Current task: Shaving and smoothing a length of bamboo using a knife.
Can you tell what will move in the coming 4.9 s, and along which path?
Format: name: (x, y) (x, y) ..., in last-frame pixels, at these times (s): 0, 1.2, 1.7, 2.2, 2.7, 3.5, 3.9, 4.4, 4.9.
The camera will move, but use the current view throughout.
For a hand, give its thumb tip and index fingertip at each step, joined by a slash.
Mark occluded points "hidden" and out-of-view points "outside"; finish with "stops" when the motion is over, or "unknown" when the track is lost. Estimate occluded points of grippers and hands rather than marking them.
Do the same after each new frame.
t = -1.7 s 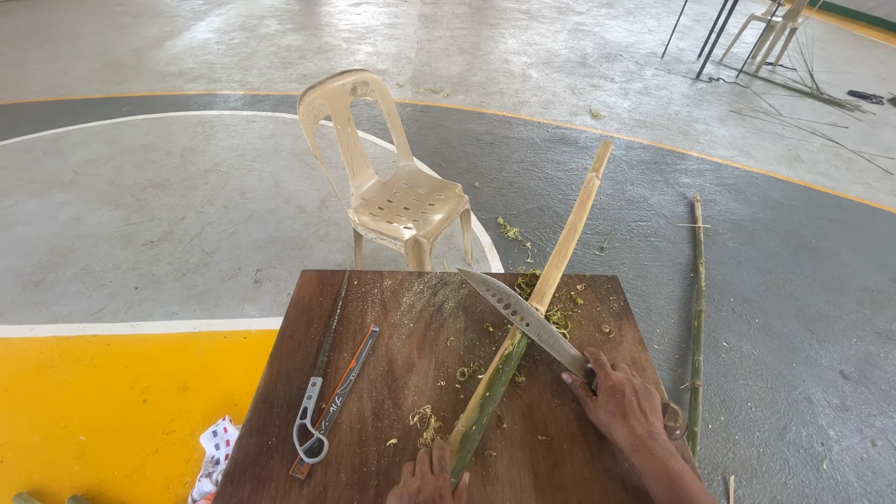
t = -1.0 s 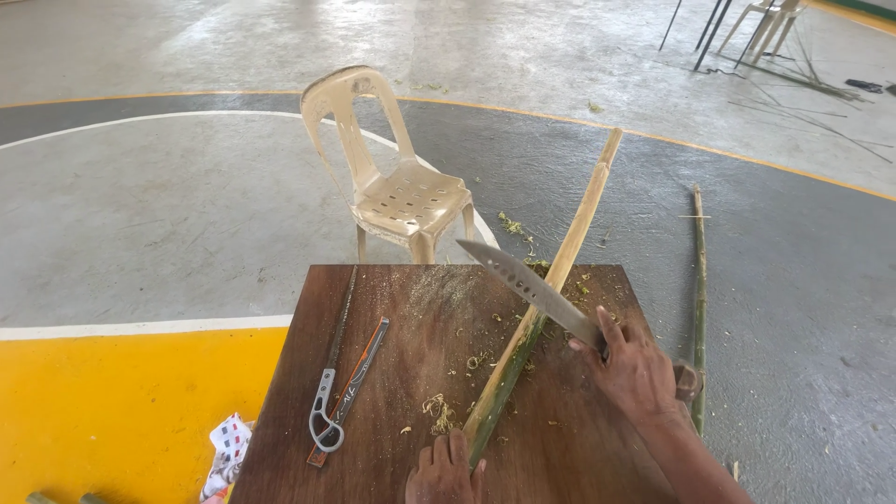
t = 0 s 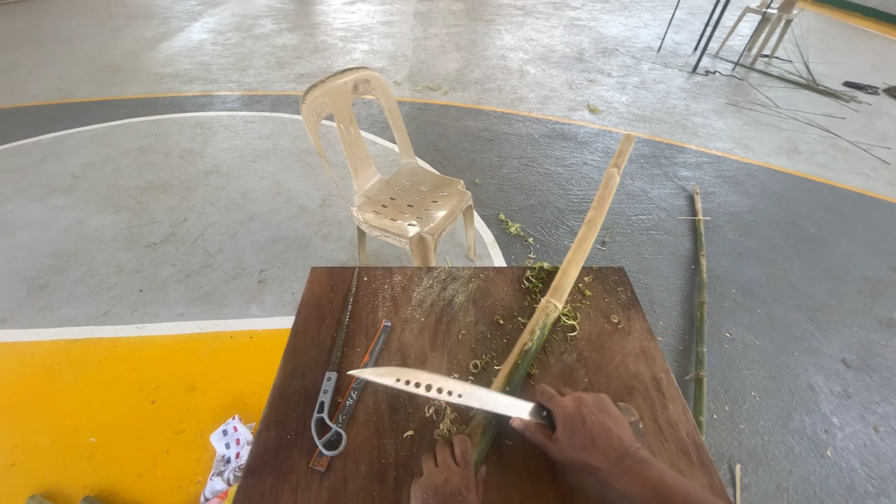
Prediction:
large knife with perforated blade: (490, 400) (520, 329) (506, 369) (480, 391) (485, 383) (507, 355) (543, 308) (530, 321) (504, 354)
left hand: (483, 473)/(453, 438) (491, 468)/(458, 437) (482, 475)/(456, 435) (478, 471)/(457, 431) (480, 483)/(459, 436) (481, 468)/(456, 429) (476, 472)/(447, 444) (476, 470)/(446, 443) (480, 469)/(447, 464)
right hand: (523, 418)/(548, 409) (554, 353)/(575, 368) (540, 387)/(552, 383) (526, 397)/(539, 390) (523, 401)/(537, 387) (537, 379)/(557, 382) (570, 332)/(587, 353) (554, 345)/(575, 367) (533, 380)/(556, 388)

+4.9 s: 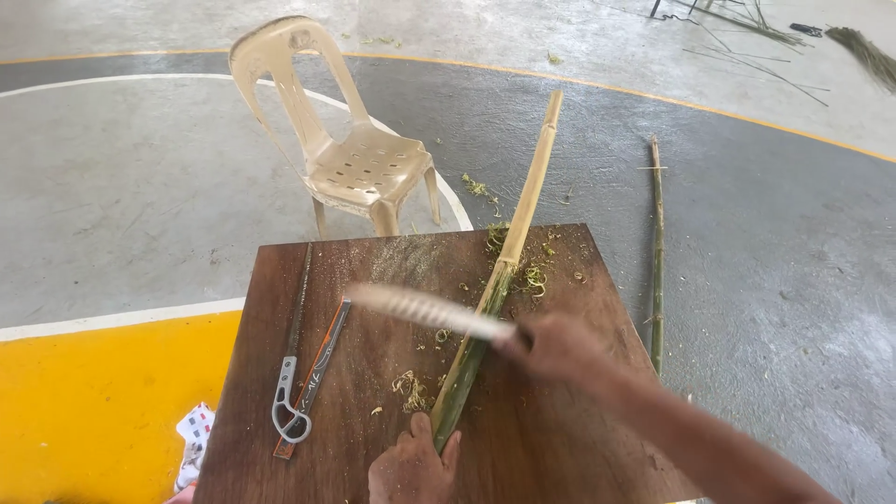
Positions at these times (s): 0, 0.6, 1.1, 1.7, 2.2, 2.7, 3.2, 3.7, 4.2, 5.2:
large knife with perforated blade: (469, 322) (446, 371) (448, 350) (538, 224) (487, 278) (501, 268) (509, 263) (487, 307) (486, 324) (452, 391)
left hand: (452, 435)/(419, 435) (452, 442)/(415, 421) (451, 437)/(419, 433) (449, 433)/(419, 432) (449, 438)/(411, 428) (448, 439)/(414, 432) (448, 439)/(414, 432) (447, 438)/(416, 422) stops
right hand: (499, 345)/(523, 350) (482, 386)/(504, 375) (481, 364)/(505, 360) (554, 264)/(566, 275) (510, 299)/(531, 309) (512, 296)/(540, 314) (531, 299)/(547, 310) (524, 329)/(547, 341) (514, 349)/(536, 345) (491, 395)/(513, 392)

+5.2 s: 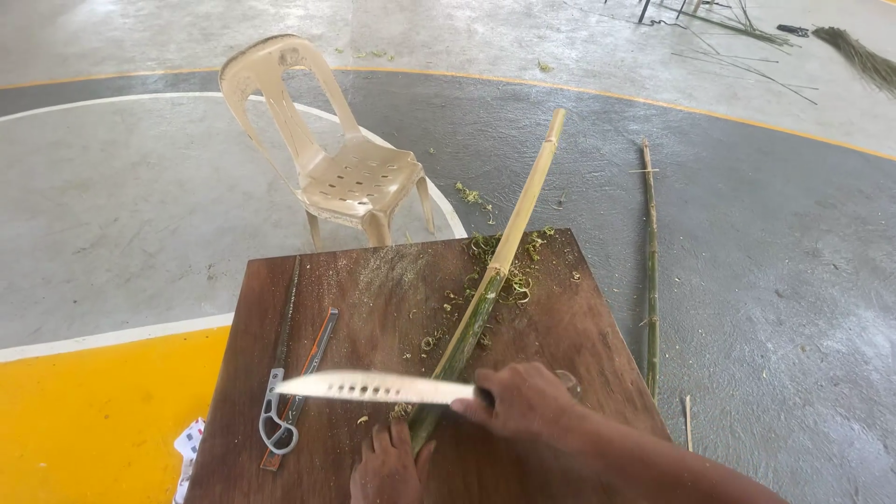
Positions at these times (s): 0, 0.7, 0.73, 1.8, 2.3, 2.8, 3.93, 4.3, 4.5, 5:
large knife with perforated blade: (427, 391) (493, 256) (501, 250) (472, 276) (458, 290) (444, 348) (419, 373) (430, 334) (446, 313) (437, 347)
right hand: (465, 394)/(488, 390) (514, 292)/(530, 312) (514, 290)/(530, 310) (500, 297)/(513, 309) (486, 313)/(508, 334) (476, 370)/(501, 376) (457, 373)/(483, 371) (457, 357)/(479, 355) (469, 333)/(492, 339) (466, 365)/(494, 369)

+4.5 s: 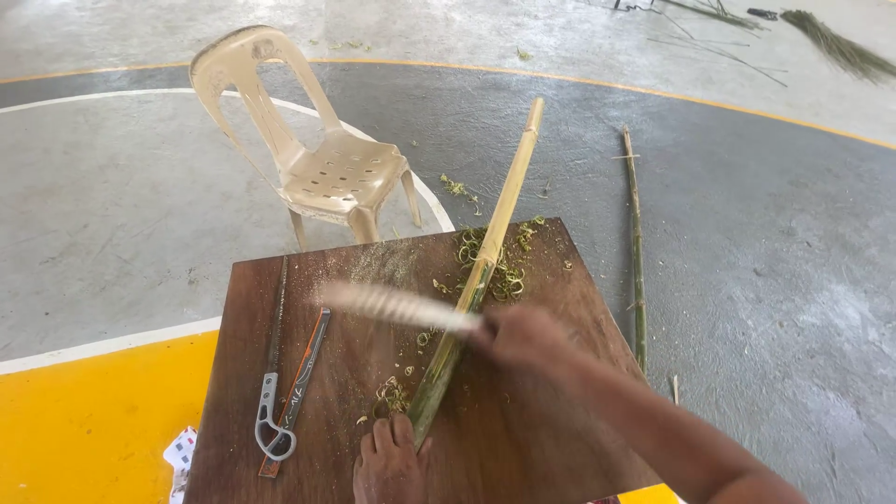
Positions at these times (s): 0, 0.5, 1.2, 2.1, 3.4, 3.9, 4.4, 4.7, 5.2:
large knife with perforated blade: (440, 315) (432, 350) (424, 347) (501, 234) (414, 375) (415, 375) (537, 244) (578, 367) (476, 408)
thick, partly shaved bamboo pole: (483, 266) (482, 270) (485, 265) (485, 266) (479, 276) (480, 271) (477, 274) (461, 281) (442, 276)
left hand: (431, 446)/(397, 414) (437, 452)/(399, 415) (434, 435)/(401, 408) (425, 448)/(399, 416) (423, 452)/(392, 427) (424, 451)/(393, 427) (417, 448)/(388, 432) (395, 405)/(379, 414) (369, 341)/(374, 368)
right hand: (464, 334)/(488, 339) (463, 368)/(492, 369) (452, 352)/(483, 354) (515, 258)/(531, 263) (450, 378)/(479, 376) (450, 388)/(477, 380) (555, 272)/(568, 281) (623, 394)/(635, 385) (502, 431)/(531, 416)

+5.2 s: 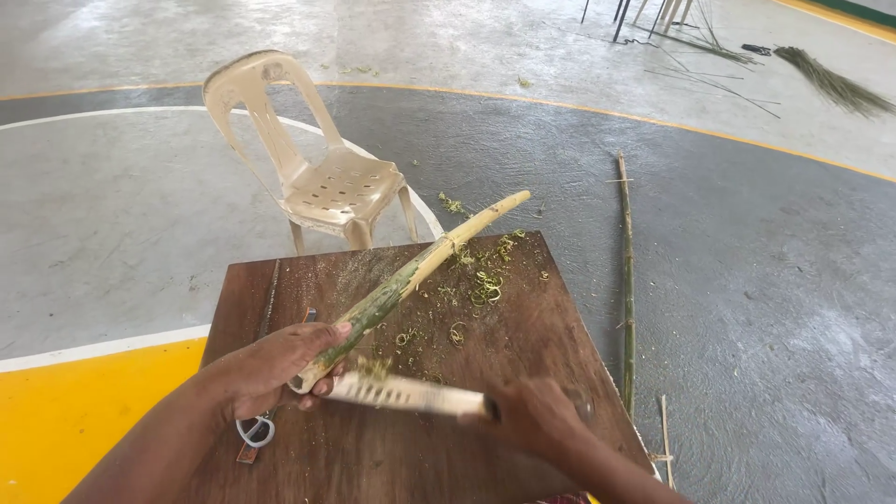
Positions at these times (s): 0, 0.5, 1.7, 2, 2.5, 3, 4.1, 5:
large knife with perforated blade: (445, 400) (563, 280) (421, 324) (415, 294) (472, 251) (458, 247) (400, 378) (393, 364)
thick, partly shaved bamboo pole: (413, 274) (422, 280) (457, 287) stops
left hand: (343, 329)/(348, 356) (353, 378)/(356, 391) (411, 432)/(384, 422) (414, 433)/(386, 421) (414, 434)/(388, 421) (417, 438)/(389, 406) (417, 433)/(384, 414) (414, 430)/(384, 410)
right hand: (467, 422)/(496, 410) (577, 297)/(604, 307) (445, 351)/(475, 346) (450, 314)/(476, 324) (491, 285)/(508, 295) (477, 275)/(500, 285) (442, 378)/(464, 372) (430, 370)/(446, 360)

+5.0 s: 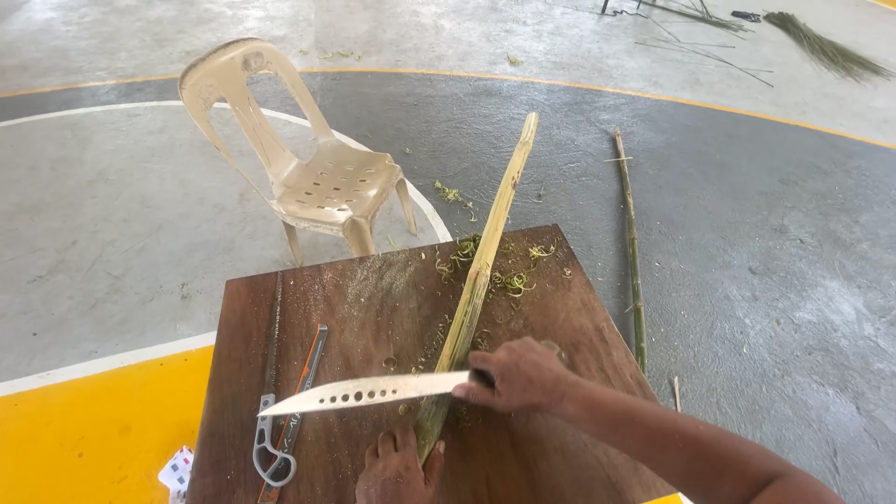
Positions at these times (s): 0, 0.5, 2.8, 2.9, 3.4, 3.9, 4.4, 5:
large knife with perforated blade: (420, 385) (434, 347) (483, 317) (483, 317) (484, 326) (474, 329) (472, 266) (433, 354)
left hand: (437, 442)/(403, 421) (438, 448)/(403, 428) (425, 449)/(392, 435) (424, 446)/(392, 432) (430, 462)/(391, 435) (428, 449)/(395, 441) (428, 433)/(401, 436) (437, 448)/(406, 426)
right hand: (457, 385)/(471, 370) (469, 363)/(490, 353) unknown

